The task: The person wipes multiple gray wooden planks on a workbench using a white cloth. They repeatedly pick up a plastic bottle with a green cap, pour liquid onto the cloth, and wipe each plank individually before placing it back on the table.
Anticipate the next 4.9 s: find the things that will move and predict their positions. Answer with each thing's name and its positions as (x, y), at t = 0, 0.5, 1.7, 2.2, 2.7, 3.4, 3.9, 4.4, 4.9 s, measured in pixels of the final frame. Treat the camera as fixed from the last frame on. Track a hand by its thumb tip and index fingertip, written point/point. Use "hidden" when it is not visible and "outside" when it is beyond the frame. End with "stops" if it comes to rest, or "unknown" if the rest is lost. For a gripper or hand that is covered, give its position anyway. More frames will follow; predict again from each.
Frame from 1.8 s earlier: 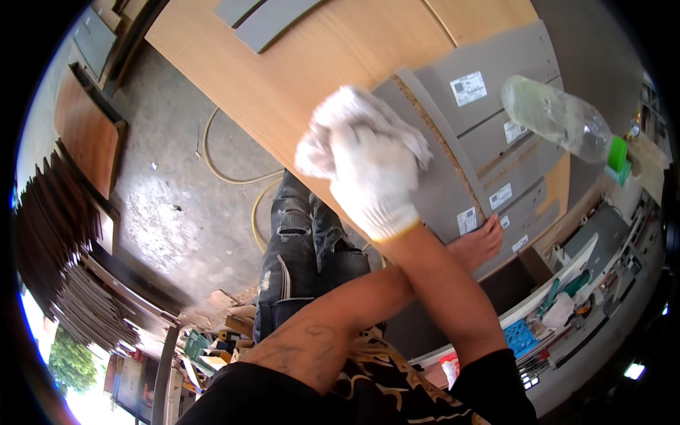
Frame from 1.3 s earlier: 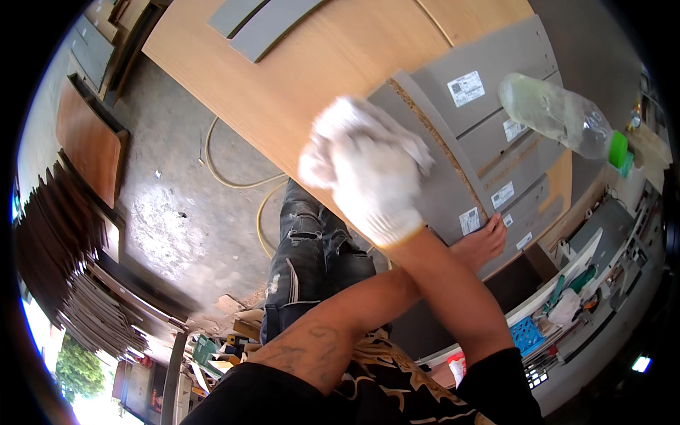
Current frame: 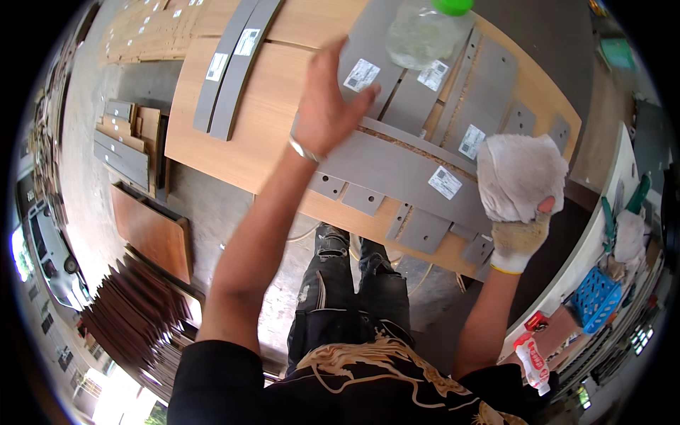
white cloth: (520, 175) (500, 147) (452, 83) (530, 153) (349, 116) (378, 120) (315, 96) (306, 142) (319, 103)
clear plastic bottle with green cap: (427, 30) (448, 36) outside outside stops
left hand: (379, 95)/(359, 45) (434, 60)/(422, 25) outside (423, 260)/(443, 242) (434, 226)/(441, 195) (446, 208)/(461, 182) (451, 217)/(462, 189) (459, 221)/(470, 191) (443, 198)/(460, 174)
right hand: (555, 202)/(540, 168) (538, 175)/(514, 140) (505, 100)/(469, 77) (549, 181)/(548, 157) (337, 142)/(335, 109) (359, 142)/(356, 111) (317, 133)/(308, 97) (313, 180)/(296, 156) (320, 137)/(308, 109)

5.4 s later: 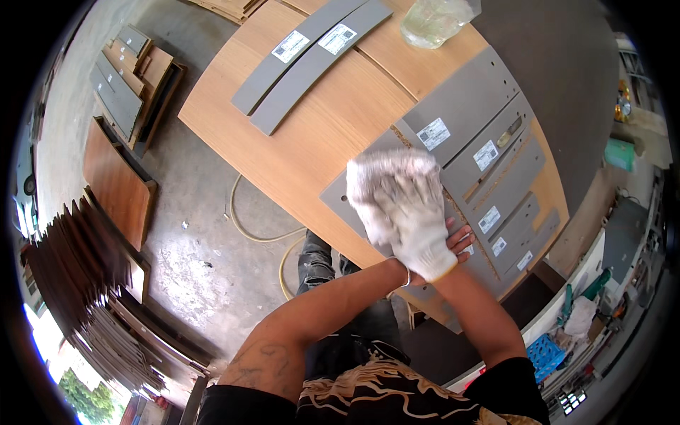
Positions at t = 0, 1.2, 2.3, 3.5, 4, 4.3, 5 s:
white cloth: (390, 186) (374, 174) (444, 275) (428, 256) (450, 284) (407, 239) (483, 312)
gray plank with long groove and label: (446, 218) (446, 218) (446, 218) (446, 218) (446, 218) (446, 218) (434, 238)
left hand: (429, 230)/(462, 225) (448, 250)/(470, 237) (443, 191)/(461, 166) (442, 186)/(461, 164) (442, 185)/(460, 165) (441, 185)/(449, 170) (385, 179)/(407, 150)
right hand: (390, 220)/(382, 194) (377, 218)/(365, 188) (432, 295)/(435, 277) (407, 274)/(412, 251) (428, 294)/(437, 275) (391, 263)/(400, 239) (464, 326)/(478, 315)

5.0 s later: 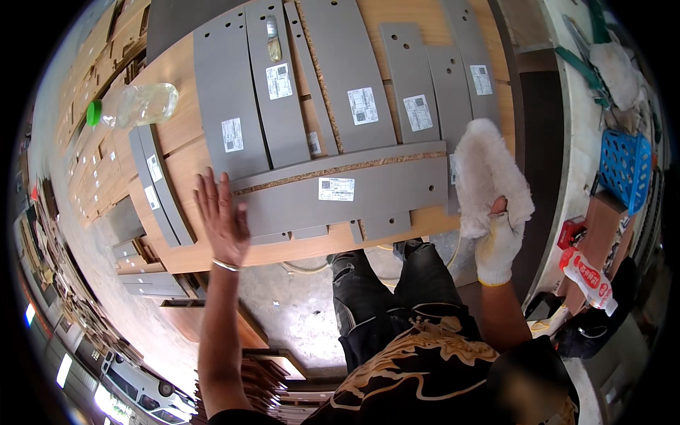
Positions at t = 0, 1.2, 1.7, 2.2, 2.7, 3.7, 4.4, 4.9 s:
white cloth: (491, 178) (351, 161) (317, 165) (362, 151) (337, 156) (210, 178) (212, 171) (408, 146)
gray plank with long groove and label: (321, 191) (319, 197) (313, 203) (301, 196) stops
left hand: (247, 201)/(231, 172) (293, 208)/(263, 183) (301, 209)/(269, 182) (306, 210)/(284, 191) (320, 214)/(298, 189) (338, 213)/(333, 196) (338, 214)/(328, 191) (324, 215)/(301, 188)
right hand: (481, 214)/(490, 186) (358, 188)/(357, 156) (312, 195)/(303, 168) (362, 189)/(350, 153) (340, 194)/(313, 167) (232, 198)/(215, 177) (228, 200)/(213, 174) (417, 183)/(399, 151)

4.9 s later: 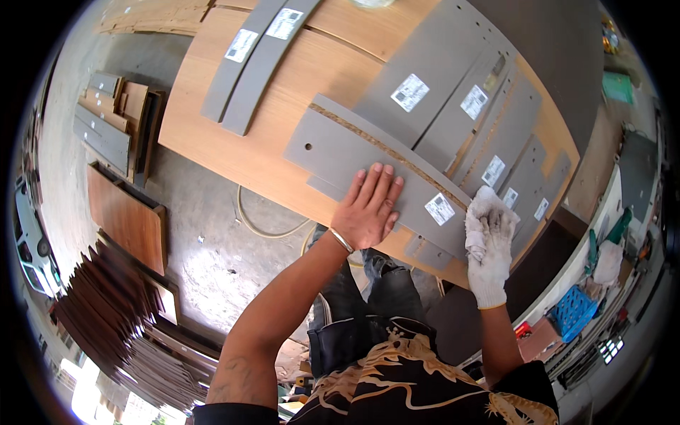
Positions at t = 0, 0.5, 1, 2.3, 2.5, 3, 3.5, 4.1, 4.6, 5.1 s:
white cloth: (489, 216) (477, 203) (454, 175) (338, 84) (381, 112) (441, 159) (416, 146) (303, 86) (305, 87) (336, 104)
left hand: (394, 212)/(399, 178) (390, 212)/(393, 177) (394, 213)/(400, 179) (404, 212)/(410, 177) (406, 213)/(411, 178) (406, 213)/(411, 179) (396, 213)/(401, 182) (390, 216)/(391, 188) (391, 216)/(393, 193) (394, 215)/(395, 193)
right hand: (474, 241)/(482, 214) (479, 218)/(479, 200) (458, 185)/(457, 173) (352, 103)/(350, 92) (368, 111)/(369, 97) (433, 159)/(433, 150) (425, 160)/(421, 146) (330, 99)/(333, 93) (335, 100)/(338, 93) (356, 118)/(354, 103)

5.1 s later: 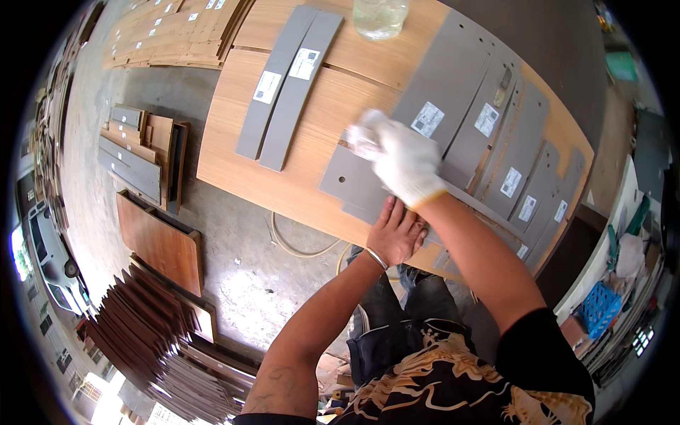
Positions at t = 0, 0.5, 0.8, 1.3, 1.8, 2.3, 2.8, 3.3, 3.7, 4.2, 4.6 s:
white cloth: (363, 135) (263, 163) (409, 258) (478, 221) (471, 152) (457, 130) (496, 157) (438, 180) (389, 141) (351, 118) (365, 142)
clear plastic bottle with green cap: (379, 16) (379, 16) (379, 16) outside (452, 71) (417, 52) (381, 10) (386, 16) stops
left hand: (425, 232)/(424, 211) (417, 229)/(420, 200) (402, 220)/(408, 187) (378, 13)/outside (400, 59)/(424, 49) (365, 48)/(383, 35) (369, 41)/(339, 14) (433, 243)/(444, 215) (444, 244)/(452, 212) (446, 245)/(452, 216) (447, 244)/(452, 218)
right hand: (383, 147)/(379, 132) (281, 170)/(281, 159) (413, 261)/(409, 236) (498, 243)/(486, 212) (503, 159)/(479, 136) (498, 137)/(463, 111) (517, 163)/(511, 142) (447, 193)/(445, 176) (395, 145)/(396, 134) (366, 129)/(371, 122) (387, 154)/(382, 144)

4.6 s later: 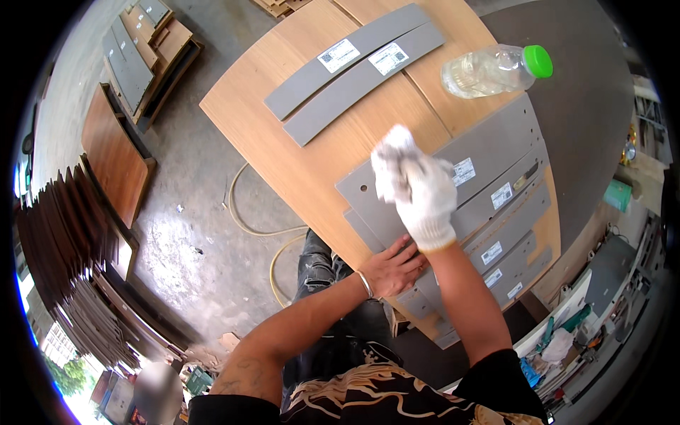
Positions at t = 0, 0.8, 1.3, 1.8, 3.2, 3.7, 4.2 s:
white cloth: (393, 160) (375, 131) (407, 166) (375, 125) (461, 160) (355, 117) (468, 274)
left hand: (412, 281)/(426, 260) (410, 278)/(417, 266) (410, 278)/(420, 265) (410, 279)/(418, 264) (408, 273)/(426, 251) (397, 278)/(409, 257) (401, 266)/(416, 245)
right hand: (408, 182)/(409, 171) (389, 160)/(389, 144) (402, 179)/(407, 161) (390, 159)/(395, 137) (460, 171)/(469, 153) (366, 147)/(371, 138) (459, 277)/(465, 270)

